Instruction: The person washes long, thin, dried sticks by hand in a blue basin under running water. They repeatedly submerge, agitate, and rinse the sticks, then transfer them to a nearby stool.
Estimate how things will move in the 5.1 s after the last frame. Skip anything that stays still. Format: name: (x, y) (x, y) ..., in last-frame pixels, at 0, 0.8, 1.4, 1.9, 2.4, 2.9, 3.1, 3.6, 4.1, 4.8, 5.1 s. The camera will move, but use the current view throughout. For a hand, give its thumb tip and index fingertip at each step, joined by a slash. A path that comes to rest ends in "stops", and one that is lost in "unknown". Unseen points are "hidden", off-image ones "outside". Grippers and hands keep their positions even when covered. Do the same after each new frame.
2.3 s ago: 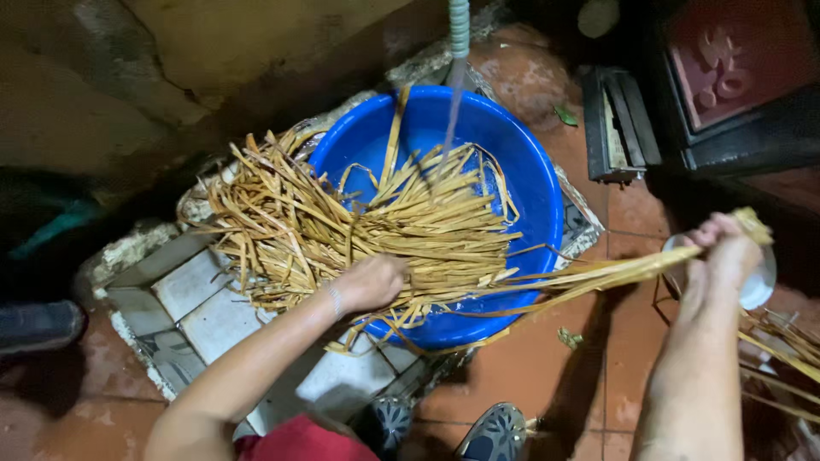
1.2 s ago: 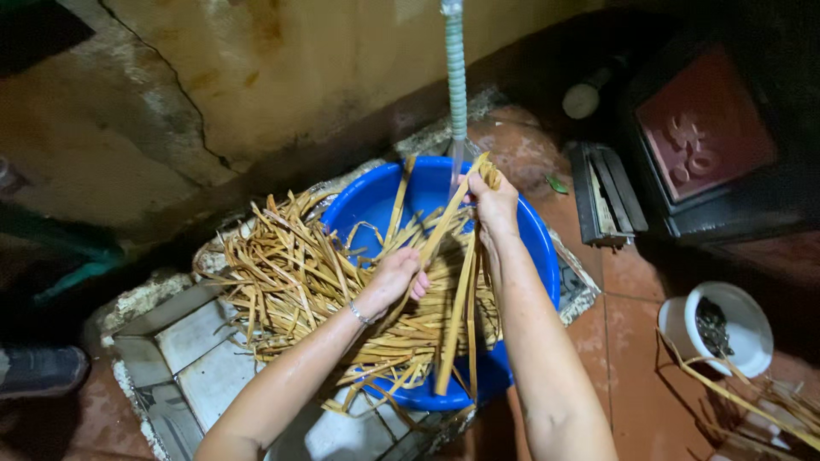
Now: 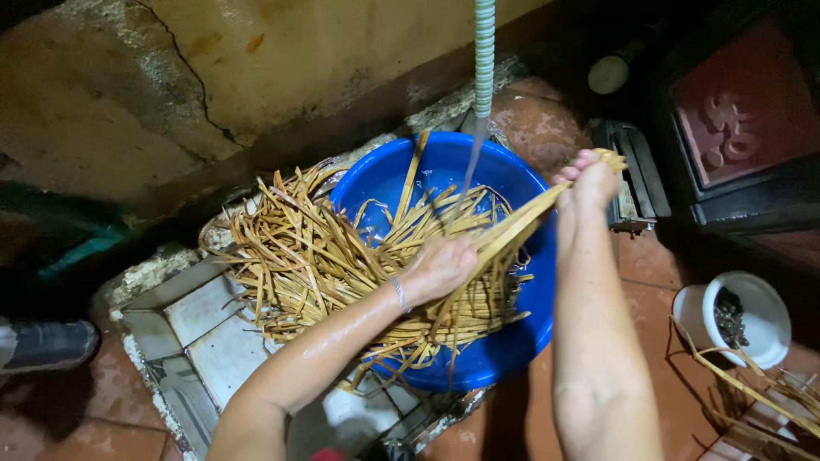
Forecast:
bundle of dried sticks: (506, 237) (629, 276) (521, 217) (423, 197) (466, 191) (643, 240) (599, 313) outside outside hidden hidden
left hand: (470, 249)/(463, 257) (381, 315)/(375, 317) (512, 252)/(506, 204) (416, 225)/(412, 216) (436, 235)/(431, 222) (426, 232)/(438, 209) (408, 261)/(405, 245) (698, 371)/(718, 342) (599, 358)/(637, 353) (422, 390)/(448, 367) (408, 382)/(425, 368)
right hand: (589, 160)/(587, 156) outside/(817, 197) (624, 147)/(614, 149) (447, 156)/(453, 155) (526, 134)/(526, 143) outside outside/(819, 378) outside outside (636, 455)/(641, 435) (546, 374)/(549, 357)

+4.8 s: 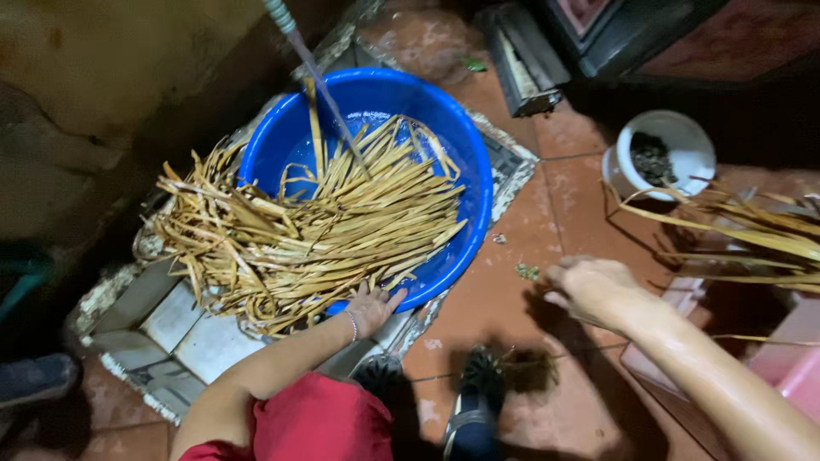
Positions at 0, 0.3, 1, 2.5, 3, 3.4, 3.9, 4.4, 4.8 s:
large pile of dried sticks: (307, 237) (307, 237) (307, 237) (293, 258) (270, 238) (271, 250) (276, 245) stops
bundle of dried sticks: hidden hidden hidden hidden hidden hidden (393, 211) (389, 202) (435, 189)
left hand: (383, 315)/(402, 289) (371, 314)/(385, 298) (334, 315)/(340, 309) (402, 233)/(398, 220) (370, 235)/(345, 182) (371, 252)/(368, 227) (372, 224)/(372, 225) (390, 217)/(391, 193) (464, 170)/(460, 186)
right hand: (551, 299)/(557, 281) (474, 261)/(475, 246) (467, 214)/(486, 202) (436, 285)/(434, 257) (431, 280)/(433, 262) (432, 285)/(436, 265) (429, 222)/(423, 220) (424, 170)/(412, 170) (502, 128)/(483, 132)

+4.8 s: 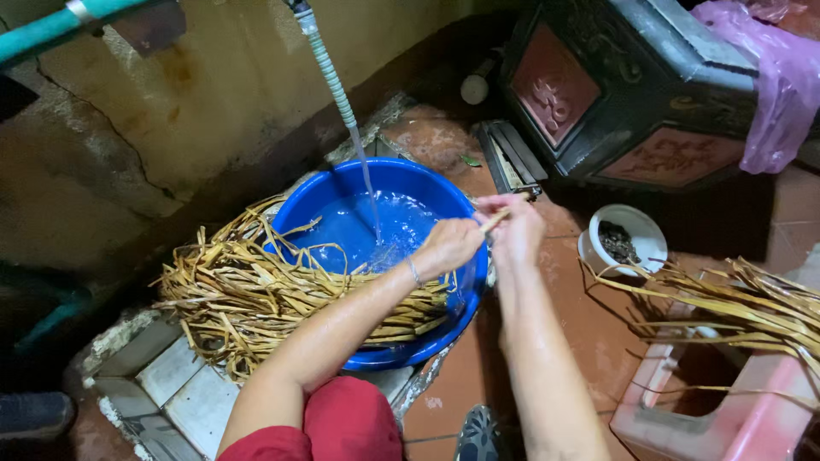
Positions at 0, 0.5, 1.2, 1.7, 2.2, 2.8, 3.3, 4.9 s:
bundle of dried sticks: (455, 246) (501, 272) (508, 253) (460, 303) (454, 247) (431, 257) (485, 274) (471, 277)
left hand: (479, 231)/(474, 245) (465, 283)/(456, 288) (387, 283)/(391, 267) (380, 279)/(382, 274) (431, 254)/(437, 252) (494, 244)/(496, 237) (497, 286)/(487, 287) (375, 204)/(378, 204)
right hand: (508, 201)/(494, 203) (633, 224)/(633, 224) (600, 226)/(593, 219) (472, 255)/(465, 259) (484, 229)/(474, 219) (506, 230)/(494, 226) (595, 244)/(587, 247) (509, 240)/(501, 236)

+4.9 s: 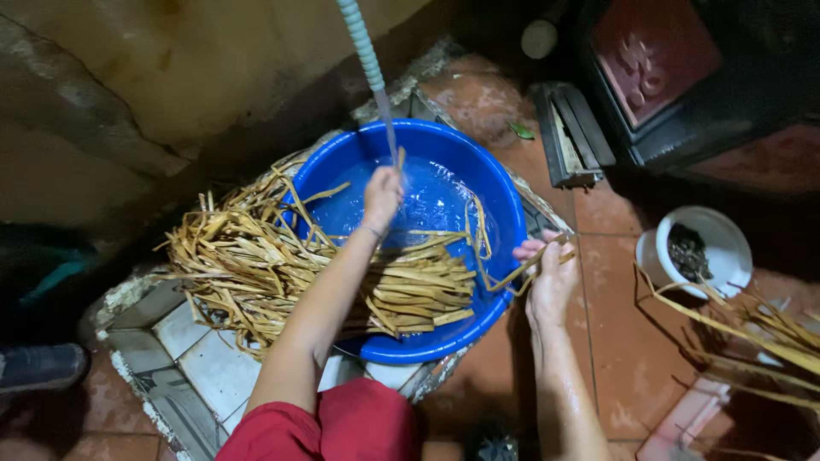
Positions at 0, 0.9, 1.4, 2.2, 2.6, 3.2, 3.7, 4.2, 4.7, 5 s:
bundle of dried sticks: (502, 280) (476, 262) (541, 297) (552, 267) (512, 294) (473, 264) (474, 252) (470, 254) (536, 276) (550, 289)
left hand: (402, 177)/(406, 177) (490, 257)/(482, 260) (466, 314)/(458, 309) (416, 282)/(415, 279) (374, 172)/(377, 167) (420, 212)/(427, 199) (475, 210)/(473, 224) (504, 255)/(495, 256) (516, 308)/(505, 300) (503, 323)/(491, 318)
right hand: (555, 244)/(546, 236) (533, 227)/(525, 228) (674, 293)/(676, 287) (667, 246)/(655, 238) (578, 235)/(575, 241) (490, 205)/(489, 193) (483, 197)/(471, 193) (544, 211)/(540, 214) (659, 248)/(649, 251) (699, 272)/(696, 274)

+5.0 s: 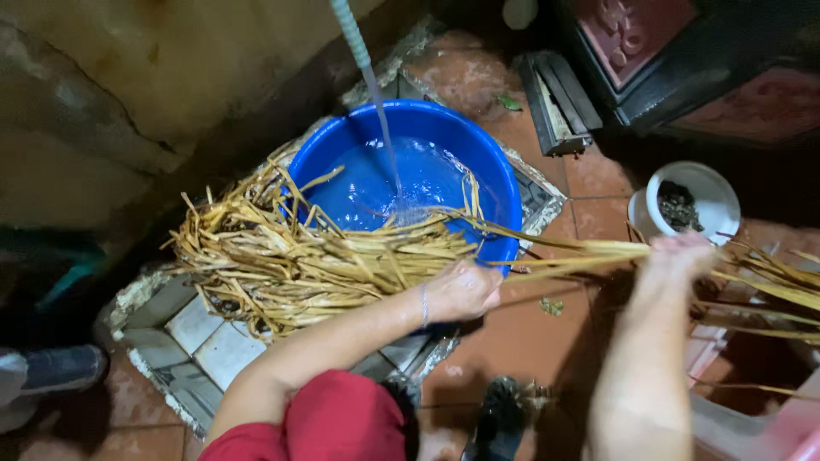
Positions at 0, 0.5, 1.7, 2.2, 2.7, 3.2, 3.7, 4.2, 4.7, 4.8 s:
bundle of dried sticks: (545, 259) (594, 253) (443, 214) (463, 233) (465, 236) (498, 239) (564, 249) (539, 232) (501, 255) (503, 253)
left hand: (498, 292)/(487, 289) (434, 253)/(432, 248) (416, 175)/(422, 184) (399, 131)/(408, 133) (464, 204)/(465, 224) (490, 264)/(481, 266) (423, 245)/(419, 241) (420, 254)/(422, 248) (382, 137)/(380, 131) (379, 125)/(379, 122)
right hand: (691, 231)/(688, 233) (794, 252)/(781, 252) (424, 166)/(424, 160) (446, 169)/(443, 166) (484, 169)/(477, 172) (589, 204)/(583, 201) (736, 232)/(730, 236) (646, 202)/(639, 192) (557, 199)/(559, 196) (553, 198)/(556, 195)

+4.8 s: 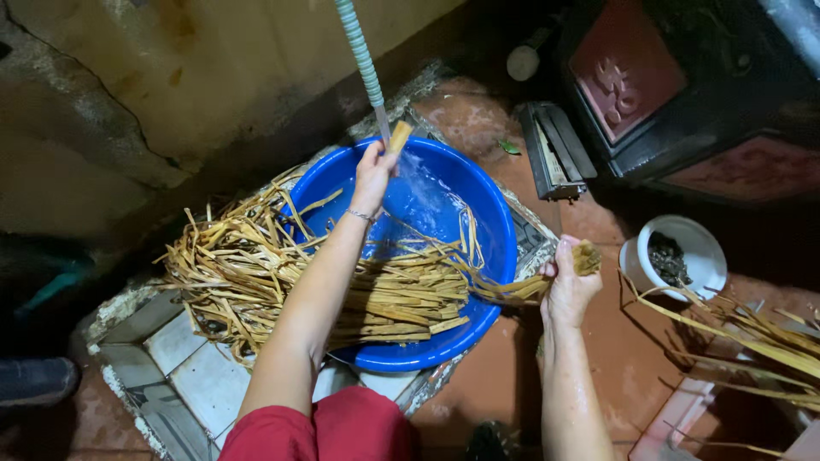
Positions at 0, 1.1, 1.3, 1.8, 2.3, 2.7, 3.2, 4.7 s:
bundle of dried sticks: (509, 291) (502, 278) (483, 268) (475, 275) (477, 283) (472, 283) (465, 283) (524, 266)
left hand: (394, 154)/(394, 151) (440, 235)/(443, 228) (429, 230)/(444, 217) (441, 246)/(438, 247) (450, 261)/(446, 269) (462, 274)/(466, 259) (457, 262)/(449, 265) (520, 290)/(510, 292)
right hand: (561, 241)/(564, 239) (521, 259)/(514, 228) (489, 273)/(477, 246) (472, 267)/(473, 254) (470, 267)/(471, 263) (473, 273)/(473, 261) (463, 273)/(463, 264) (612, 234)/(610, 234)

